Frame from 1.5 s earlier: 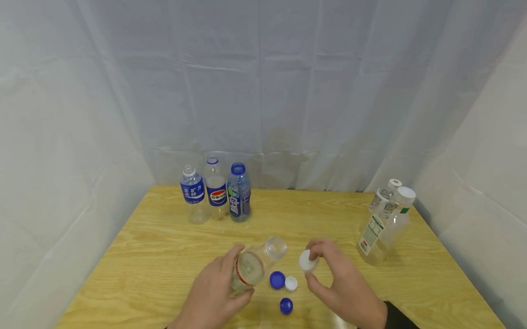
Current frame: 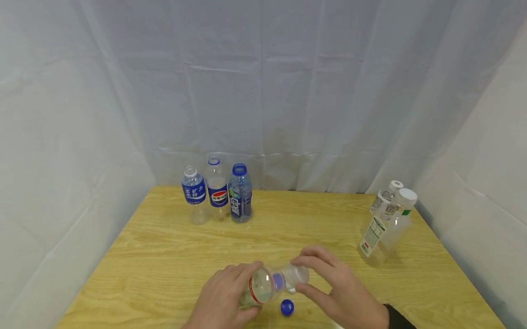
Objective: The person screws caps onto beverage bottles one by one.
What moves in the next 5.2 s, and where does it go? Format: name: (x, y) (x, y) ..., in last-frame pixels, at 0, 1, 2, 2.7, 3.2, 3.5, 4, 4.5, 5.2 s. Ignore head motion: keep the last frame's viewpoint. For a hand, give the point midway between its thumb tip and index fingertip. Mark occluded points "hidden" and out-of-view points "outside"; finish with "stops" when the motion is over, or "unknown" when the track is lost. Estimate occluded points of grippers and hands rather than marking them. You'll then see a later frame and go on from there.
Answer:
clear bottle with pale green label and red stripe: (263, 285) (269, 287) (273, 287) (272, 280) (278, 262) (293, 238) (332, 211) (350, 217) (356, 219)
wide white bottle cap: (301, 273) (309, 275) (313, 272) (312, 265) (318, 246) (333, 224) (353, 194) hidden hidden
left hand: (257, 281) (262, 285) (265, 282) (264, 276) (262, 265) (258, 263) (258, 267) (257, 269) (255, 272)
right hand: (286, 272) (292, 270) (296, 269) (296, 258) (302, 240) (316, 218) (335, 192) (345, 190) (350, 193)

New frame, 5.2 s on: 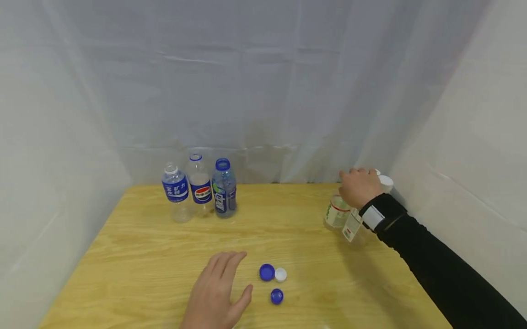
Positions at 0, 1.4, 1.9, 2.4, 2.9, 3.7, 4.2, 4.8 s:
left hand: (244, 266) (243, 271) (242, 270) (239, 268) (239, 267) (226, 249) (217, 222) (201, 188)
right hand: (332, 183) (309, 204) (296, 223) (284, 242) (279, 255) (274, 270) (268, 283) (266, 287)

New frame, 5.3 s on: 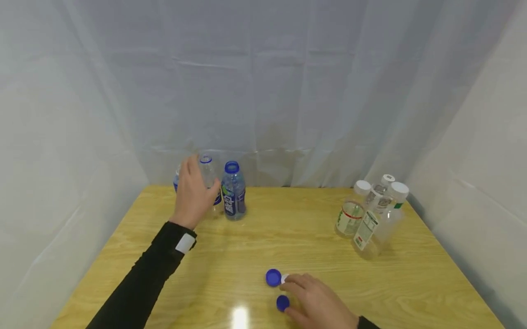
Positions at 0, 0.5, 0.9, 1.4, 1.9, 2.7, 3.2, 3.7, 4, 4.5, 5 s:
clear Pepsi bottle with blue label: (212, 189) (212, 189) (212, 189) (213, 189) (212, 188) (205, 187) (205, 196) (205, 204) (206, 206) (208, 211) (212, 217)
left hand: (204, 166) (203, 160) (203, 163) (205, 167) (204, 166) (201, 167) (202, 173) (202, 186) (207, 195) (207, 204) (212, 208)
right hand: (275, 294) (277, 294) (276, 294) (275, 295) (272, 295) (270, 297) (269, 297) (269, 297) (268, 298) (268, 301) (267, 307)

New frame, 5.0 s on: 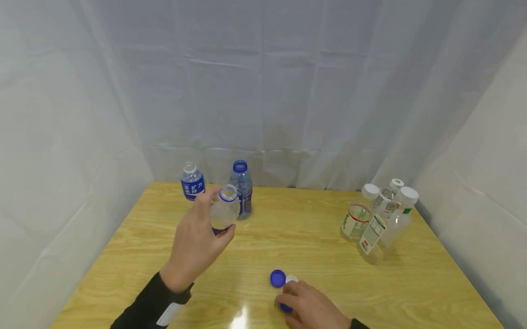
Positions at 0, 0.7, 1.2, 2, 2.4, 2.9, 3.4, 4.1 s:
clear Pepsi bottle with blue label: (222, 216) (229, 223) (232, 227) (235, 232) (239, 236) (246, 248) (253, 256) (259, 262)
small dark blue bottle cap: (286, 307) (287, 309) (289, 308) (291, 298) (292, 284) (294, 266) (295, 250) (287, 244)
left hand: (221, 207) (227, 215) (229, 218) (234, 222) (237, 227) (247, 237) (254, 244) (262, 251)
right hand: (272, 307) (275, 307) (276, 306) (276, 295) (279, 283) (279, 265) (285, 252) (273, 242)

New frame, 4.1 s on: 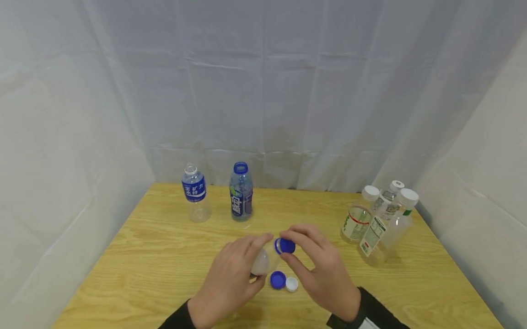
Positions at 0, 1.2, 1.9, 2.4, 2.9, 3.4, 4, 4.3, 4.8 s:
clear Pepsi bottle with blue label: (259, 263) (264, 268) (266, 270) (268, 271) (267, 272) (267, 275) stops
small dark blue bottle cap: (287, 245) (294, 253) (296, 254) (296, 256) (294, 259) (294, 263) (299, 261) stops
left hand: (262, 252) (267, 257) (267, 259) (267, 259) (267, 260) (269, 263) (273, 263) stops
right hand: (274, 243) (279, 253) (281, 251) (282, 255) (280, 257) (280, 264) (282, 257) (284, 263) (289, 265)

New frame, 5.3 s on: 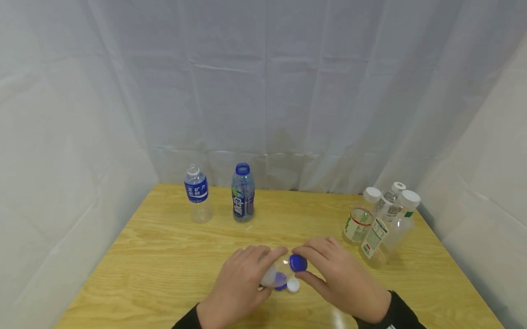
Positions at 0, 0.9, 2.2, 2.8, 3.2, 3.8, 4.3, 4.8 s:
clear Pepsi bottle with blue label: (270, 274) (272, 275) (274, 273) (276, 266) (277, 255) (319, 228) (346, 225) (353, 226)
small dark blue bottle cap: (298, 263) (300, 265) (303, 263) (304, 252) (312, 239) (348, 206) (363, 198) (368, 196)
left hand: (274, 264) (275, 264) (278, 260) (279, 254) (274, 248) (259, 245) stops
right hand: (286, 263) (287, 263) (290, 260) (290, 248) (297, 233) (332, 205) (348, 196) (352, 194)

